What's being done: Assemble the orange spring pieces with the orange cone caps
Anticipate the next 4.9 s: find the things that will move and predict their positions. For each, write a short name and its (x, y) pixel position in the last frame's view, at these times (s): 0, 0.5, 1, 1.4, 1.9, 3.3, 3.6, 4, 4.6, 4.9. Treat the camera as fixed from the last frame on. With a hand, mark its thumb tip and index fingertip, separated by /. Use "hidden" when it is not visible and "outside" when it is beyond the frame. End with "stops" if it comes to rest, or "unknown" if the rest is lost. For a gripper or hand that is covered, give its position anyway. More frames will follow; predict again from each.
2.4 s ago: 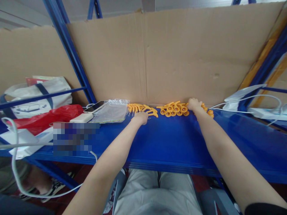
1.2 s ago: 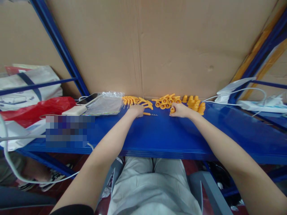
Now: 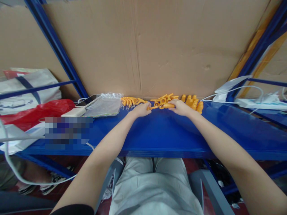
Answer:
orange cone cap: (169, 106) (166, 106) (167, 106) (167, 105) (166, 105) (164, 105) stops
left hand: (149, 111)/(150, 108) (151, 109)/(153, 105) (154, 107)/(154, 105) (155, 107)/(154, 104) (155, 107)/(152, 104) stops
right hand: (168, 108)/(165, 106) (165, 109)/(161, 106) (166, 107)/(161, 104) (166, 108)/(162, 101) (168, 108)/(165, 101) (165, 99)/(167, 109) (164, 102)/(165, 107) (164, 103)/(166, 107) (163, 107)/(164, 103) (164, 105)/(165, 106)

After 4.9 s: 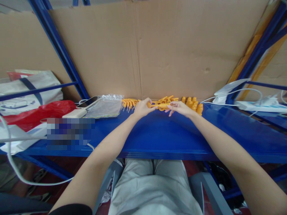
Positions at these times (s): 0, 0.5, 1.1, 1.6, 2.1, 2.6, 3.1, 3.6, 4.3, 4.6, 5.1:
orange T-handle spring piece: (152, 106) (153, 105) (154, 106) (155, 106) (157, 106) (156, 107) (154, 100) (161, 93) (154, 102) stops
orange cone cap: (163, 106) (164, 105) (164, 106) (167, 107) (167, 106) (166, 108) (164, 105) (167, 99) (159, 102) stops
left hand: (157, 107)/(150, 104) (157, 106)/(151, 104) (159, 107)/(152, 107) (160, 107)/(153, 105) (159, 107)/(154, 103) (158, 108)/(153, 104) (150, 108)/(149, 100) (145, 111)/(146, 110) (147, 113)/(149, 112) stops
right hand: (164, 106)/(165, 108) (166, 102)/(166, 108) (162, 109)/(161, 104) (164, 108)/(161, 105) (163, 109)/(162, 105) (163, 110)/(161, 106) (165, 108)/(163, 103) (163, 99)/(165, 97) (156, 104)/(159, 102) (161, 100)/(161, 96) (185, 103)/(183, 102)

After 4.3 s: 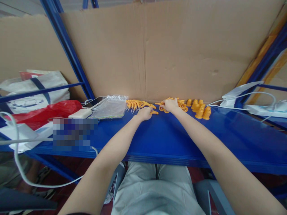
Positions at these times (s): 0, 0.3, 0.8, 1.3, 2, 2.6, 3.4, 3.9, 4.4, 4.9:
orange T-handle spring piece: (154, 112) (154, 113) (153, 113) (154, 113) (154, 113) (154, 113) (153, 114) (156, 115) (157, 115) (159, 115)
orange cone cap: (189, 103) (189, 103) (189, 103) (189, 103) (189, 103) (190, 97) (182, 114) (180, 112) (173, 116) (171, 116)
right hand: (160, 105)/(163, 104) (165, 102)/(166, 98) (191, 106)/(188, 104) (190, 106)/(189, 101) (190, 104)/(187, 103) (192, 94)/(189, 95) (180, 113)/(179, 113) (178, 115)/(176, 112) (173, 117)/(171, 115) (170, 116)/(167, 114)

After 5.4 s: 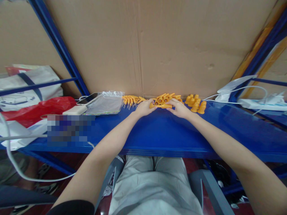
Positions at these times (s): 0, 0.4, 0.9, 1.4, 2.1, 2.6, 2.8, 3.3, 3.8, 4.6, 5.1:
right hand: (166, 108)/(163, 105) (167, 108)/(165, 101) (167, 100)/(169, 105) (165, 106)/(168, 105) (167, 101)/(166, 107) (168, 98)/(170, 109) (168, 98)/(167, 109) (166, 102)/(169, 106) (166, 107)/(167, 102) (167, 100)/(171, 108) (166, 106)/(166, 105)

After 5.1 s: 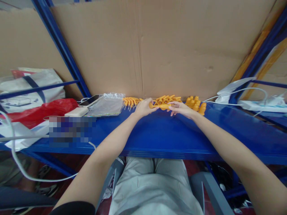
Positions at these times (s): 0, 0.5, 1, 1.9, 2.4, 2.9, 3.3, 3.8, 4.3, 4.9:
orange T-handle spring piece: (154, 106) (155, 106) (155, 106) (157, 109) (157, 108) (160, 94) (151, 96) (151, 100) stops
orange cone cap: (165, 106) (165, 107) (165, 107) (168, 106) (169, 106) (172, 94) (156, 96) (152, 103) stops
orange T-handle spring piece: hidden hidden hidden hidden (147, 103) (150, 106) (152, 106) (152, 111) stops
left hand: (158, 107)/(153, 105) (158, 108)/(153, 105) (159, 108)/(153, 105) (152, 104)/(151, 96) (142, 109)/(144, 106) (146, 111)/(147, 109) (146, 106)/(149, 107) (147, 102)/(149, 102) (151, 105)/(150, 105) (153, 114)/(151, 108)
right hand: (166, 107)/(167, 107) (166, 106)/(168, 110) (168, 102)/(170, 111) (168, 102)/(169, 103) (169, 101)/(171, 103) (168, 94)/(172, 94) (154, 99)/(154, 95) (151, 105)/(151, 103) (155, 105)/(154, 102) (185, 100)/(185, 101)

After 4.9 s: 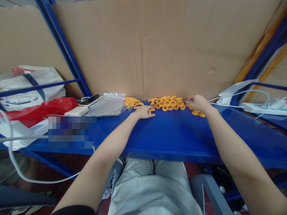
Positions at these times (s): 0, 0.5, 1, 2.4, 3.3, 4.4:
orange T-handle spring piece: (151, 111) (152, 110) (155, 111) (157, 108) stops
orange cone cap: hidden (196, 104) (182, 113) (170, 108) (169, 108) (168, 107)
left hand: (154, 115)/(152, 109) (153, 114)/(152, 112) (155, 116)/(154, 113) (157, 110)/(157, 108) (159, 109)/(156, 107) (158, 108)/(155, 107)
right hand: (186, 101)/(186, 102) (193, 109)/(194, 108) (177, 113)/(181, 111) (167, 110)/(163, 108) (169, 111)/(165, 104) (170, 100)/(169, 112)

